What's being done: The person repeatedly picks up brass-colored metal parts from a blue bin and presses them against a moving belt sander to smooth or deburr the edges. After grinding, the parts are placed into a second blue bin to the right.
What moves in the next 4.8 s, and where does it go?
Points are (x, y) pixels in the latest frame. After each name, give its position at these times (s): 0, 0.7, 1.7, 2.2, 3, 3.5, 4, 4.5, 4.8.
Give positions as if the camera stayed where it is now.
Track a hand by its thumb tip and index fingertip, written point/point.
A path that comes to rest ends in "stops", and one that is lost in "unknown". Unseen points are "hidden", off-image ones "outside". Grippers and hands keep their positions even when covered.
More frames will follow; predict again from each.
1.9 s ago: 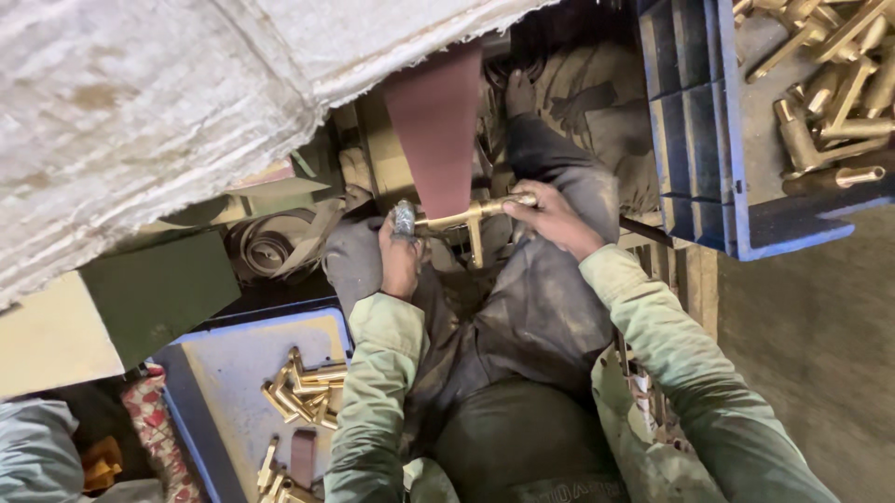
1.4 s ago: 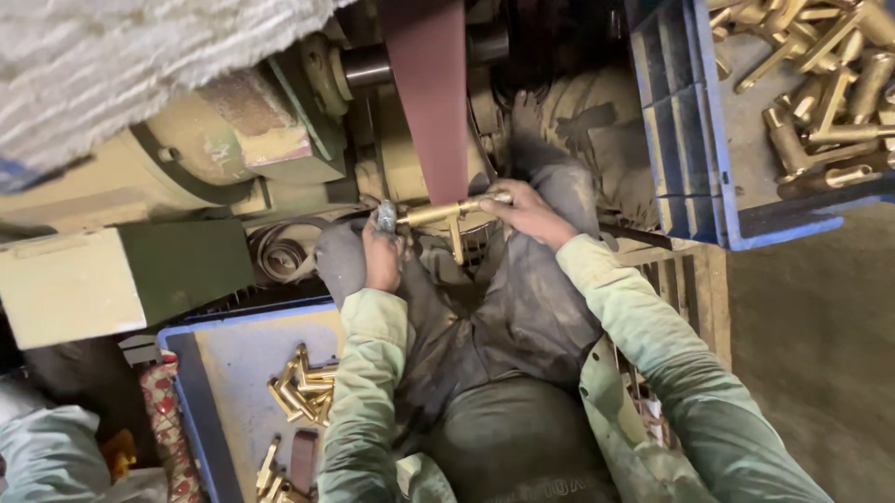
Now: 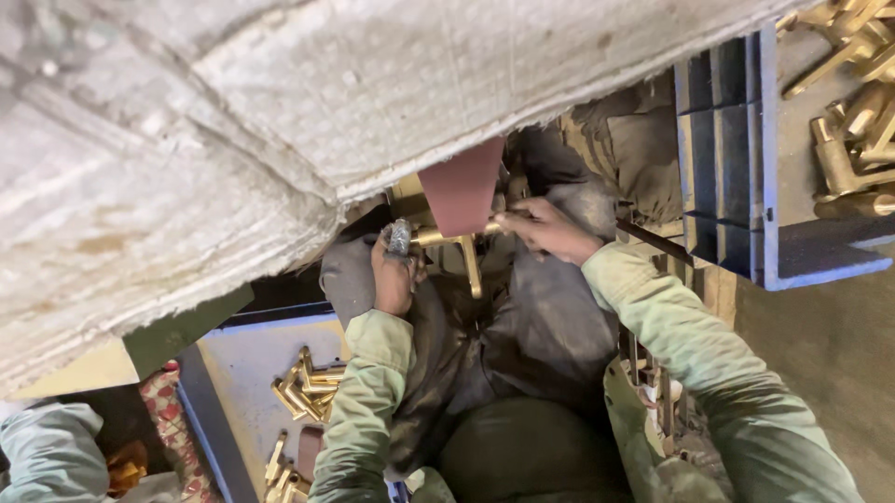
brass T-shaped faucet part: (461, 236) (464, 232) (479, 230) (484, 219) (481, 224) (476, 228) stops
left hand: (402, 232)/(410, 230) (401, 234)/(407, 221) (417, 227)/(428, 229) (419, 228)/(426, 220) (417, 234)/(420, 212) (416, 241)/(418, 215) (416, 226)/(427, 224) (405, 232)/(409, 216) (412, 233)/(422, 221)
right hand: (499, 218)/(502, 227) (501, 235)/(502, 212) (526, 235)/(525, 212) (519, 222)/(524, 208) (512, 232)/(516, 215) (526, 231)/(523, 209) (505, 210)/(519, 233) (528, 236)/(523, 218) (507, 232)/(509, 222)

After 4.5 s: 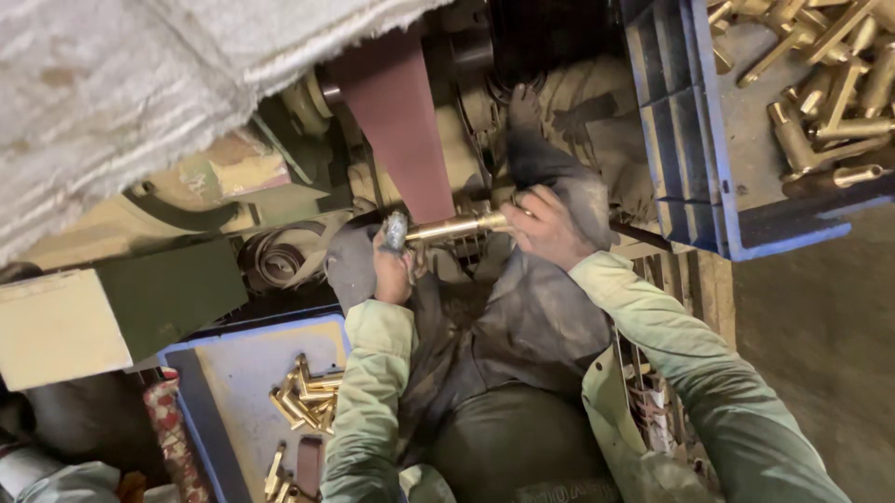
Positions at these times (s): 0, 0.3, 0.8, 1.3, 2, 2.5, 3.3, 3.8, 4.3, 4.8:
right hand: (512, 225)/(504, 206) (491, 223)/(493, 214) (491, 226)/(493, 207) (487, 232)/(489, 214) (487, 229)/(493, 216) (495, 215)/(488, 199) (502, 227)/(496, 220) (488, 218)/(484, 207) (491, 219)/(477, 203) (495, 219)/(471, 207)

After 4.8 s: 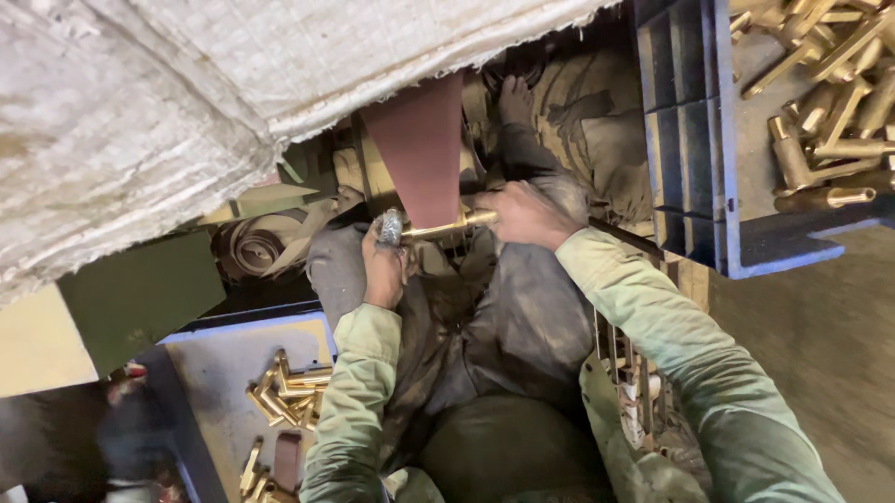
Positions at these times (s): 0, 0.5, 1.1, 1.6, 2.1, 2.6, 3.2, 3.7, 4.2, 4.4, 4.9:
brass T-shaped faucet part: (453, 225) (459, 219) (460, 225) (463, 225) (463, 218) (463, 218) (463, 229) (457, 227) (455, 225) (466, 271) (441, 308)
left hand: (393, 231)/(400, 216) (395, 230)/(402, 214) (394, 221)/(407, 224) (403, 206)/(418, 223) (405, 215)/(414, 218) (404, 210)/(413, 223) (402, 227)/(418, 221) (401, 223)/(413, 221) (395, 227)/(410, 227) (401, 272)/(415, 252) (446, 339)/(456, 328)
right hand: (498, 220)/(473, 205) (486, 231)/(470, 203) (485, 226)/(496, 241) (500, 227)/(491, 207) (490, 225)/(487, 205) (485, 228)/(485, 208) (489, 243)/(493, 224) (486, 232)/(487, 213) (477, 223)/(495, 244) (502, 313)/(498, 290) (491, 321)/(492, 295)

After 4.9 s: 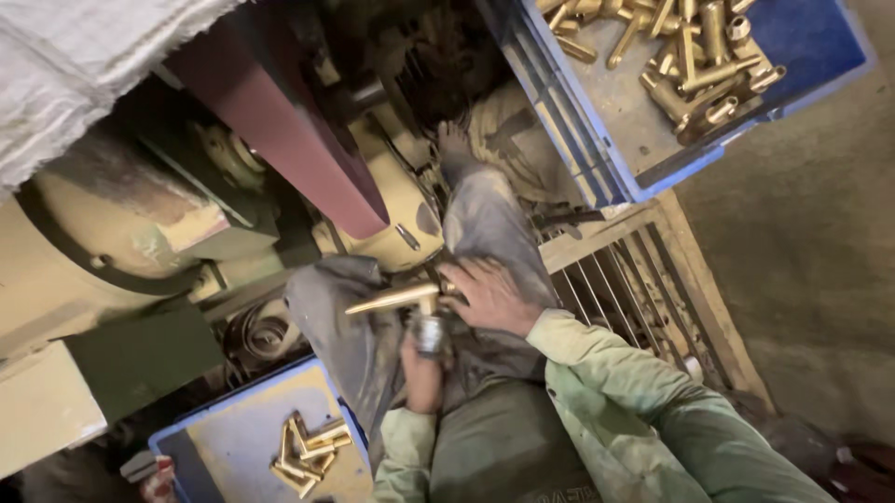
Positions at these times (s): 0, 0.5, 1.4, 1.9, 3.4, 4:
brass T-shaped faucet part: (413, 295) (253, 437) (342, 437) stops
brass T-shaped faucet part: hidden (645, 51) (677, 67) (392, 313) (406, 314) (439, 295)
left hand: (429, 326)/(438, 315) (278, 395)/(285, 380) (388, 326)/(388, 306) (351, 298)/(371, 288) (364, 307)/(346, 303) (382, 305)/(369, 294)
right hand: (454, 288)/(445, 263) (629, 60)/(637, 50) (701, 79)/(701, 73) (480, 311)/(457, 272) (431, 324)/(421, 303) (490, 299)/(477, 278)

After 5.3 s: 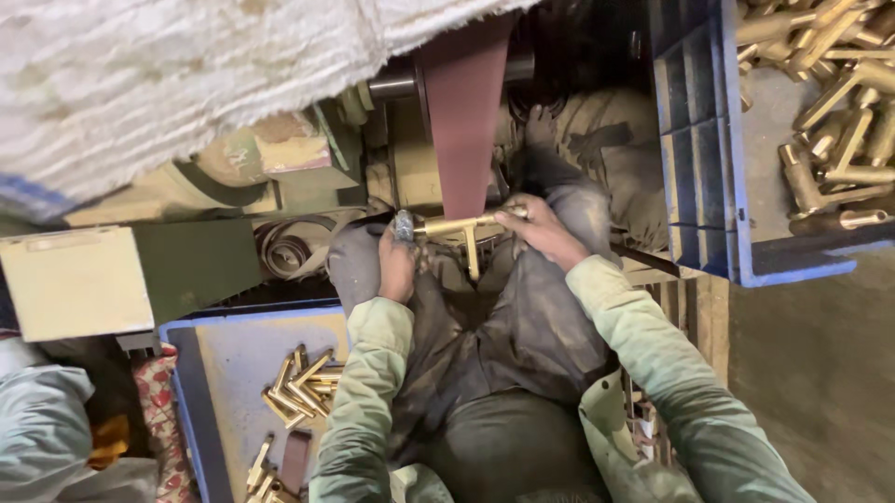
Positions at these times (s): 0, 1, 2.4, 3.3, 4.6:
left hand: (410, 239)/(410, 216) (400, 237)/(407, 230) (405, 230)/(409, 216) (418, 228)/(433, 232) (424, 238)/(419, 214)
right hand: (496, 216)/(501, 218) (494, 235)/(498, 217) (498, 232)/(501, 213) (518, 235)/(517, 212) (512, 230)/(517, 212)

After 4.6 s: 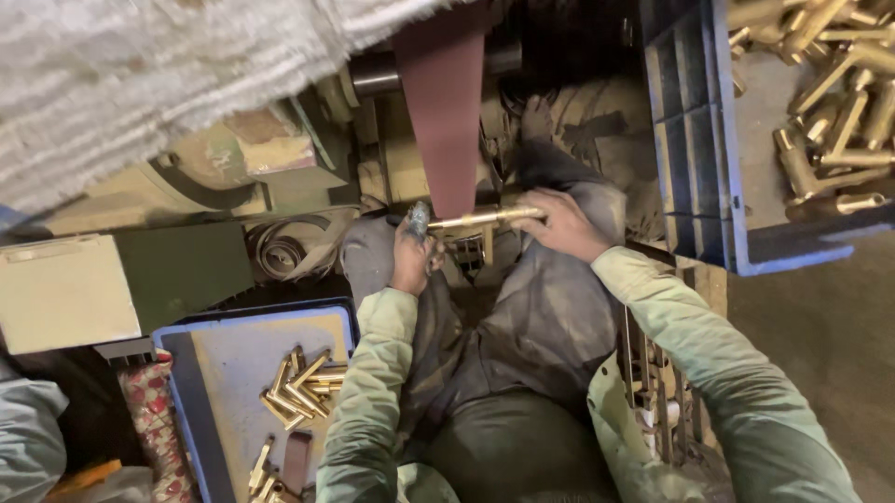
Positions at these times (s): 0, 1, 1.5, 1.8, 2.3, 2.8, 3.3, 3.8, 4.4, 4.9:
brass T-shaped faucet part: (481, 218) (476, 222) (466, 228) (471, 229) (467, 224) (469, 230) (475, 228) (467, 219) (471, 217) (460, 224)
left hand: (424, 235)/(418, 211) (421, 231)/(424, 219) (410, 236)/(415, 226) (412, 234)/(418, 229) (405, 228)/(410, 214) (405, 231)/(414, 226) (419, 235)/(424, 217) (412, 228)/(418, 227) (411, 212)/(427, 221) (412, 230)/(415, 216)
right hand: (513, 223)/(518, 204) (507, 204)/(517, 226) (518, 226)/(513, 207) (499, 230)/(502, 215) (501, 231)/(505, 212) (500, 233)/(502, 216) (499, 247)/(507, 224) (498, 216)/(493, 205) (509, 208)/(508, 201) (508, 215)/(498, 206)

